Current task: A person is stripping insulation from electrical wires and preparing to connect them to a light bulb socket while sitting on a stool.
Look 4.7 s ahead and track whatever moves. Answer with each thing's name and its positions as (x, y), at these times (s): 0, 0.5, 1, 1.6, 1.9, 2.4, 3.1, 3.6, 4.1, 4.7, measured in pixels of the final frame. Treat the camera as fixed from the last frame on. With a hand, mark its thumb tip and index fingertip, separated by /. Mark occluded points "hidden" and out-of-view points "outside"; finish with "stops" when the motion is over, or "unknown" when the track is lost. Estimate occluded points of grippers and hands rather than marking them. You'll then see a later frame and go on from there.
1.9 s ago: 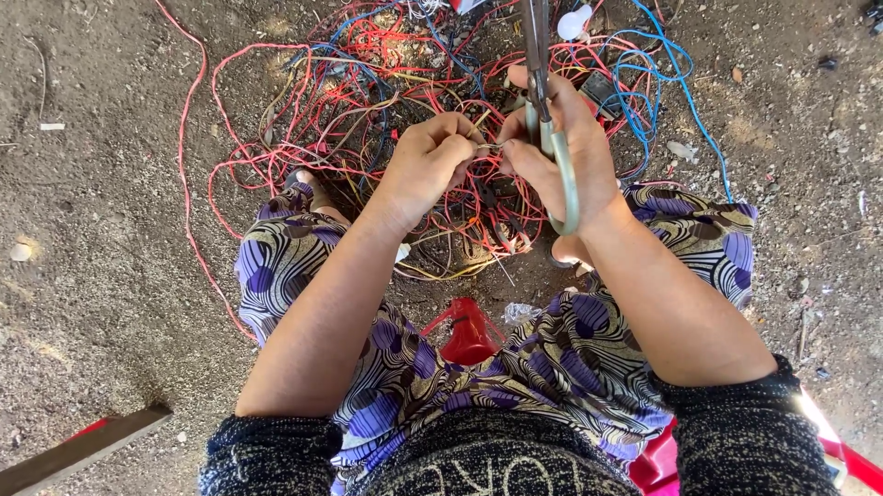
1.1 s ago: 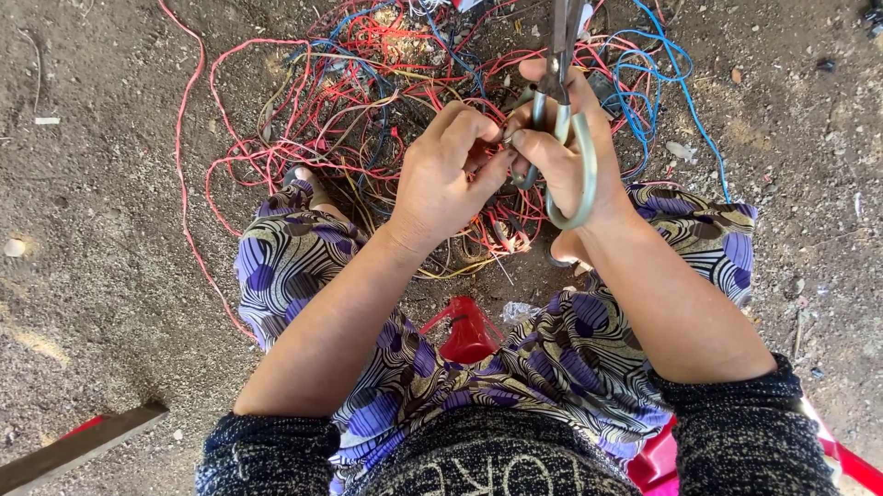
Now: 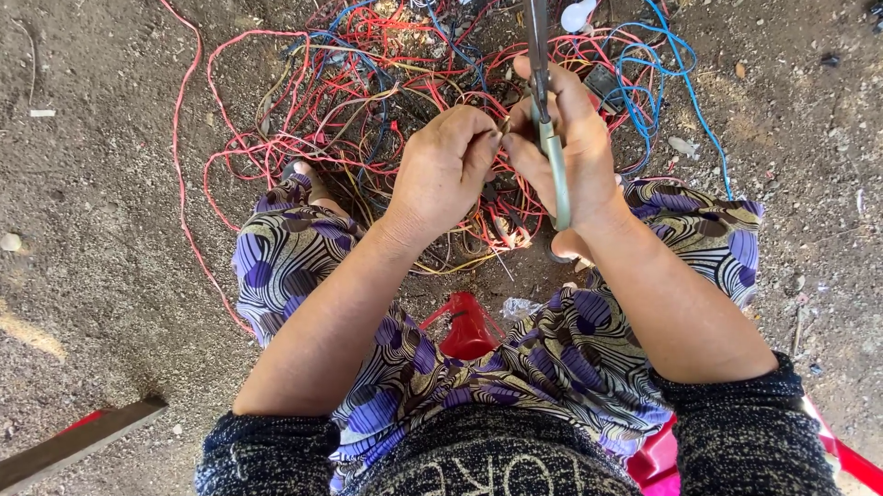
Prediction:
large scissors with pale green handles: (544, 110) (557, 85) (553, 92) (573, 79) (576, 78) (582, 79) (505, 151) (496, 145) stops
yellow two-strand electrical wire: (499, 135) (503, 140) (504, 140) (509, 138) (510, 143) (504, 138) (436, 87) (426, 91) (419, 91) (432, 98)
left hand: (486, 134)/(487, 143) (494, 136)/(498, 149) (497, 139)/(500, 149) (497, 134)/(502, 145) (509, 154)/(496, 126) (509, 149)/(500, 150) (442, 91)/(444, 84) (442, 89)/(437, 82) (434, 89)/(435, 79) (454, 100)/(447, 91)
right hand: (505, 148)/(520, 71) (513, 132)/(522, 60) (512, 140)/(523, 65) (527, 123)/(541, 48) (533, 123)/(542, 49) (537, 113)/(550, 49) (492, 176)/(475, 147) (484, 164)/(471, 160) (479, 165)/(463, 162) (482, 177)/(467, 144)

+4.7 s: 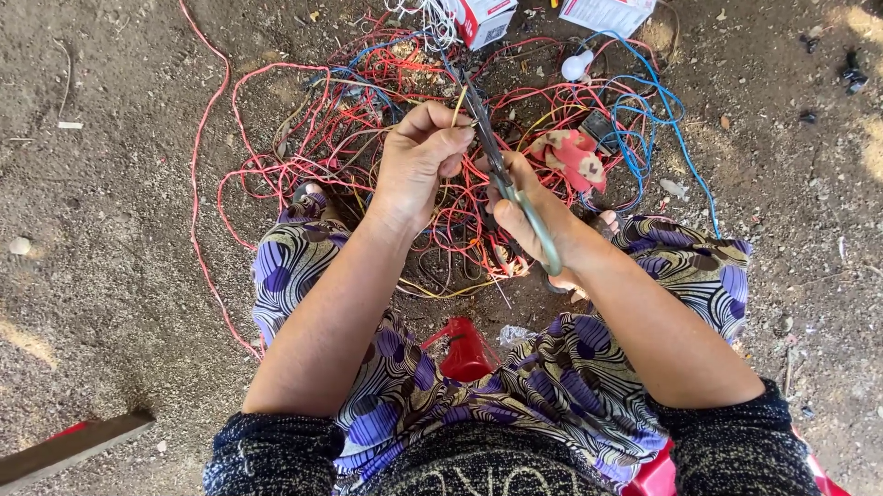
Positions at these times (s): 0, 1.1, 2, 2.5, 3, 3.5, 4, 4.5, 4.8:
large scissors with pale green handles: (502, 176) (562, 138) (599, 105) (533, 151) (505, 158) (496, 164) (497, 163) (491, 161) (489, 161)
yellow two-strand electrical wire: (453, 127) (482, 147) (502, 157) (435, 123) (428, 114) (426, 113) (429, 123) (423, 121) (420, 121)
left hand: (472, 130)/(466, 122) (495, 155)/(486, 154) (509, 165)/(518, 168) (447, 120)/(453, 114) (438, 109)/(446, 96) (436, 107)/(439, 96) (452, 114)/(440, 119) (445, 113)/(438, 120) (443, 113)/(436, 122)
right hand: (493, 198)/(478, 170) (513, 155)/(557, 94) (545, 137)/(576, 76) (506, 171)/(535, 112) (500, 195)/(507, 119) (497, 203)/(499, 125) (498, 194)/(504, 123) (493, 195)/(499, 121) (492, 196)/(497, 121)

